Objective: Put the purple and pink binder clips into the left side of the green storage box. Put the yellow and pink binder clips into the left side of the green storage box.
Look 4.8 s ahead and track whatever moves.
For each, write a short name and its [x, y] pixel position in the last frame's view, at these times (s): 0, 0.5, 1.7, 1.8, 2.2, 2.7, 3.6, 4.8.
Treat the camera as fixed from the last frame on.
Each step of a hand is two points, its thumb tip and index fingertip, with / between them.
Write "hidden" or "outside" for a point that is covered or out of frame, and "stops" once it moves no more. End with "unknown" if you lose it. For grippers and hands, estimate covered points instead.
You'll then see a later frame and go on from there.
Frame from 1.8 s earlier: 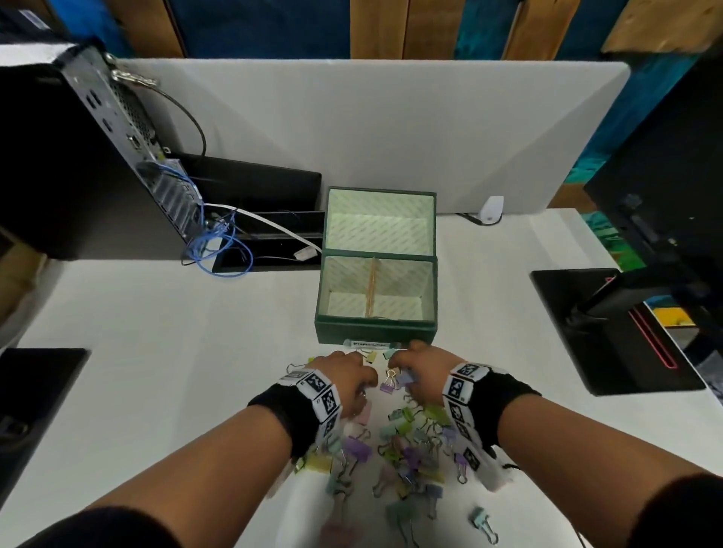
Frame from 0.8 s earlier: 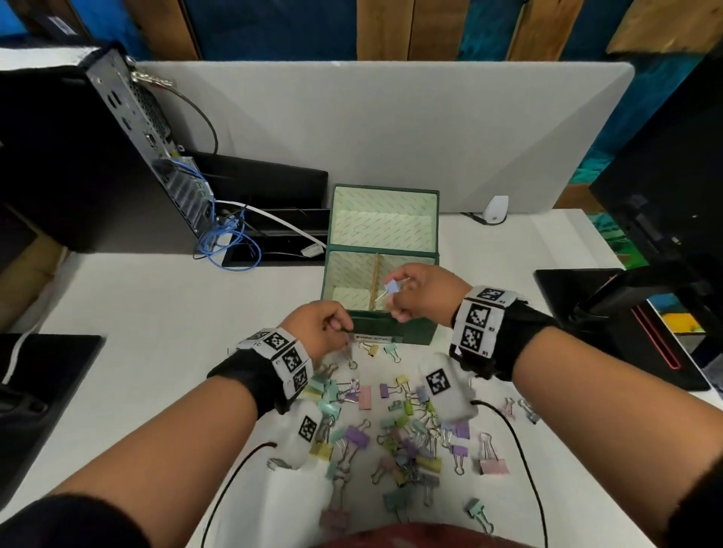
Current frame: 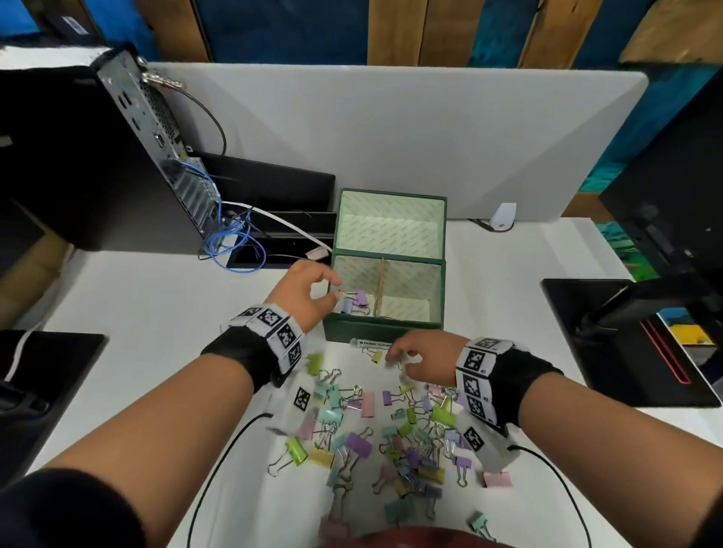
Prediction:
pink binder clip: [368, 403] [368, 403] [368, 403] [368, 403] [368, 403] [369, 406] [350, 291] [346, 310]
teal binder clip: [332, 398] [320, 392] [337, 277] [342, 300] hidden hidden hidden hidden
left hand: [337, 292]/[340, 284] [320, 412]/[337, 375] [339, 276]/[341, 270] [346, 283]/[346, 275] [352, 401]/[372, 388] [358, 405]/[376, 387] [349, 287]/[343, 253] [368, 420]/[385, 406]
right hand: [404, 368]/[385, 360] [379, 394]/[354, 364] [404, 398]/[380, 373] [403, 395]/[382, 376] [407, 406]/[391, 384] [424, 399]/[410, 388] [417, 345]/[412, 334] [418, 432]/[395, 401]

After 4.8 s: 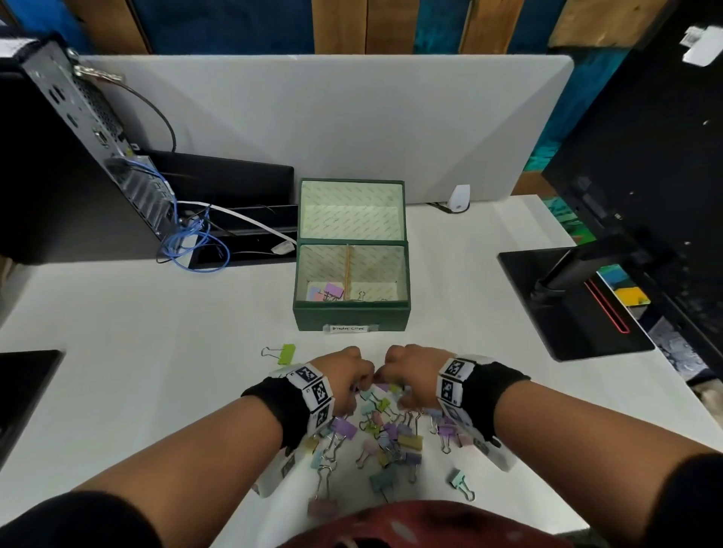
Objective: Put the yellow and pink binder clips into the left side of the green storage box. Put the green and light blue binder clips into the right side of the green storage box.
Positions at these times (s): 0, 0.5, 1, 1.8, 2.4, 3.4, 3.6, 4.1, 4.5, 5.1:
left hand: [350, 400]/[365, 384] [372, 404]/[379, 387] [363, 399]/[368, 389] [361, 386]/[363, 377] [384, 260]/[385, 257] [418, 381]/[434, 363] [406, 381]/[420, 373] [383, 383]/[399, 379] [377, 356]/[386, 346] [392, 292]/[392, 274]
right hand: [398, 405]/[374, 379] [398, 379]/[387, 371] [396, 341]/[392, 331] [424, 299]/[410, 295] [462, 383]/[446, 356] [436, 370]/[419, 346] [433, 377]/[411, 342] [416, 370]/[399, 348] [428, 375]/[413, 369] [428, 376]/[414, 372]

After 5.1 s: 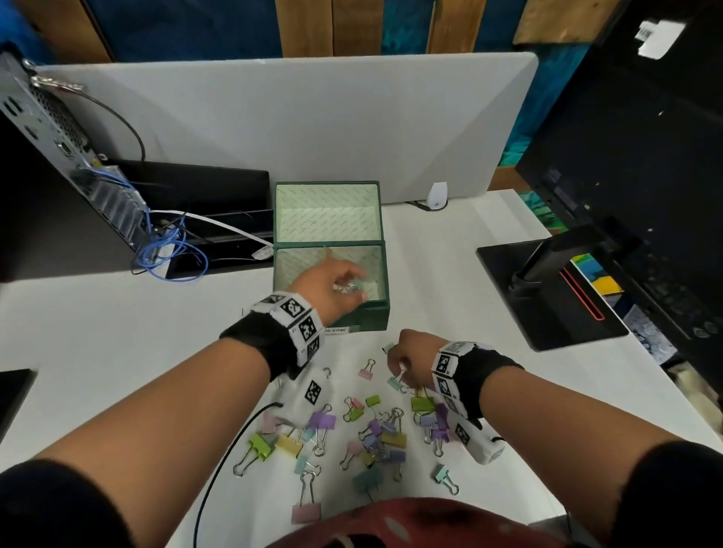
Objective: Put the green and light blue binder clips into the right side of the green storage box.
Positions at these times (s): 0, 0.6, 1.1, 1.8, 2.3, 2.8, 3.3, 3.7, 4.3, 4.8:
small teal binder clip: [395, 383] [403, 382] [362, 269] hidden hidden hidden hidden hidden hidden hidden
small green binder clip: [373, 400] [373, 400] [373, 400] [373, 400] [373, 400] [378, 386] [384, 373] [392, 367] [388, 366] [378, 331]
small green binder clip: [354, 414] [354, 414] [354, 414] [354, 414] [354, 414] [356, 413] [355, 364] [354, 325] [353, 266] hidden
left hand: [368, 292]/[368, 274] [352, 390]/[366, 372] [346, 386]/[372, 365] [349, 386]/[352, 375] [360, 270]/[361, 254] [350, 417]/[369, 399] [342, 402]/[359, 390] [340, 397]/[352, 390] [355, 268]/[353, 255] [291, 344]/[292, 336]
right hand: [410, 374]/[396, 371] [416, 377]/[411, 374] [373, 280]/[376, 275] [398, 360]/[379, 349] [393, 376]/[368, 360] [370, 409]/[359, 379] [387, 388]/[369, 365] [400, 376]/[385, 369] [400, 369]/[383, 367] [371, 340]/[366, 334]

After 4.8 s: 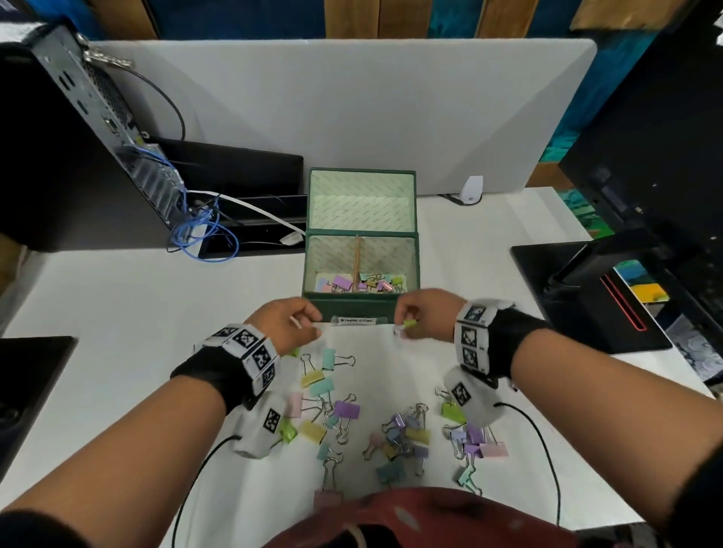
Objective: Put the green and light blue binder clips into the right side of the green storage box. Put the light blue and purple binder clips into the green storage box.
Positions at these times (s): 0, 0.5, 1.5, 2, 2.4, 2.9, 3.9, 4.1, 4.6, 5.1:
lime green binder clip: [295, 344] [294, 343] [304, 282] [341, 287] hidden hidden hidden hidden hidden hidden
teal binder clip: [329, 359] [329, 359] [354, 349] [358, 281] hidden hidden hidden hidden hidden hidden
yellow binder clip: [312, 379] [312, 379] [312, 379] [312, 379] [312, 379] [309, 372] [304, 359] [300, 339] [330, 257] hidden
large purple binder clip: [346, 409] [346, 409] [346, 409] [346, 409] [346, 409] [346, 409] [375, 377] [381, 372] [394, 365] [403, 364]
left hand: [320, 331]/[321, 323] [282, 361]/[301, 330] [305, 293]/[312, 275] [310, 303]/[318, 293] [297, 381]/[320, 355] [314, 400]/[340, 376] [313, 372]/[312, 362] [315, 356]/[313, 344] [337, 251]/[329, 246] [312, 275]/[313, 264]
right hand: [400, 333]/[396, 327] [377, 274]/[372, 268] [353, 362]/[344, 346] [351, 294]/[349, 278] [330, 273]/[329, 253] [370, 393]/[348, 391] [374, 388]/[361, 375] [380, 375]/[374, 371] [395, 368]/[384, 358] [408, 378]/[391, 361]

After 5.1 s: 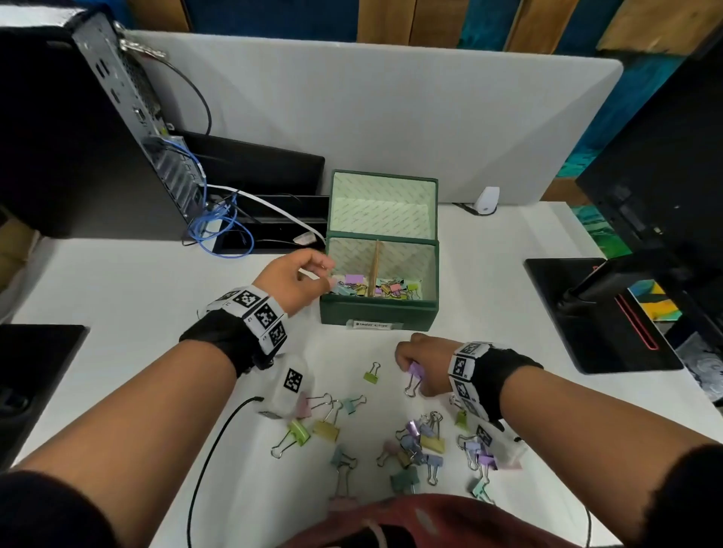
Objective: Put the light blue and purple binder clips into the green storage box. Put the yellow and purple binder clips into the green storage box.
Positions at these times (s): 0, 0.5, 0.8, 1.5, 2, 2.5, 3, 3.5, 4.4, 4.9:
large purple binder clip: [416, 371] [366, 253] [351, 281] [351, 281] [351, 281] [351, 281] [351, 281] [351, 281] hidden hidden
pink binder clip: [303, 407] [303, 407] [301, 408] hidden hidden [313, 370] [309, 366] [316, 296] [345, 273] [345, 273]
small green binder clip: [372, 375] [372, 375] [372, 375] hidden hidden [391, 371] [410, 358] hidden hidden hidden
small teal binder clip: [349, 406] [349, 406] [349, 406] [349, 405] [367, 391] [384, 378] [400, 366] hidden hidden hidden
left hand: [334, 277]/[336, 266] [304, 402]/[319, 373] [302, 448]/[325, 385] [317, 418]/[320, 385] [309, 388]/[312, 374] [310, 374]/[314, 366] [306, 376]/[314, 362] [334, 308]/[334, 303] [385, 345]/[389, 321] [327, 517]/[379, 411]
right hand: [422, 386]/[406, 368] [365, 266]/[362, 246] [358, 286]/[351, 270] [347, 417]/[343, 377] [366, 385]/[359, 367] [383, 387]/[376, 367] [403, 370]/[396, 361] [422, 284]/[413, 266] [441, 395]/[426, 375] [466, 457]/[457, 368]

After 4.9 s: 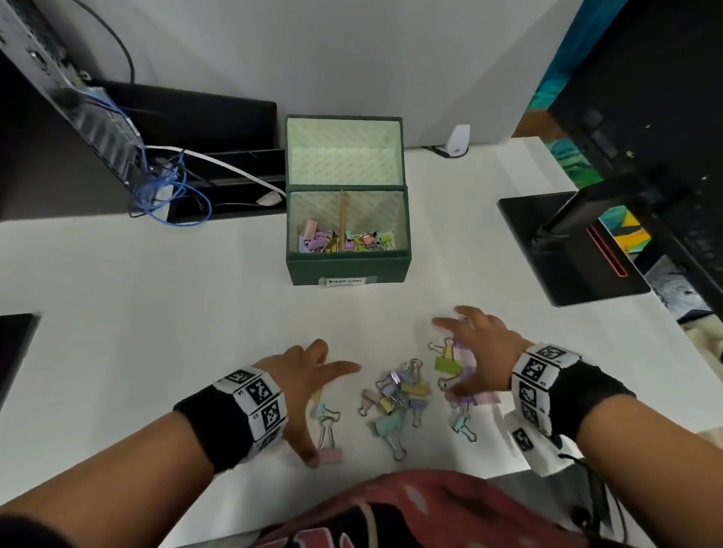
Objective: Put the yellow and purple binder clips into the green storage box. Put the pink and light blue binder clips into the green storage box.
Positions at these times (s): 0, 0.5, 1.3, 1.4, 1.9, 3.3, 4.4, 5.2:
yellow binder clip: [320, 392] [333, 396] hidden hidden hidden [339, 367] stops
large pink binder clip: [328, 455] [348, 428] [365, 380] stops
teal binder clip: [321, 411] [339, 409] hidden hidden hidden [348, 347] [348, 347] [352, 336]
lime green binder clip: [447, 366] [447, 366] [418, 341] hidden hidden hidden [429, 289] [429, 289]
purple binder clip: [466, 378] [466, 377] hidden hidden hidden hidden [443, 356] [443, 348]
small purple binder clip: hidden hidden [407, 354] [407, 354] [401, 335] [402, 316] [404, 210] hidden
left hand: [314, 469]/[358, 364] [343, 433]/[370, 358] [391, 366]/[387, 332] [388, 359]/[388, 323] [389, 350]/[387, 317] [363, 270]/[369, 270] [342, 315]/[351, 309] [351, 339]/[362, 328]
right hand: [446, 396]/[434, 315] [467, 392]/[475, 318] [409, 359]/[399, 335] [409, 364]/[397, 340] [403, 346]/[402, 329] [400, 328]/[396, 319] [383, 223]/[386, 216] [433, 367]/[419, 336]

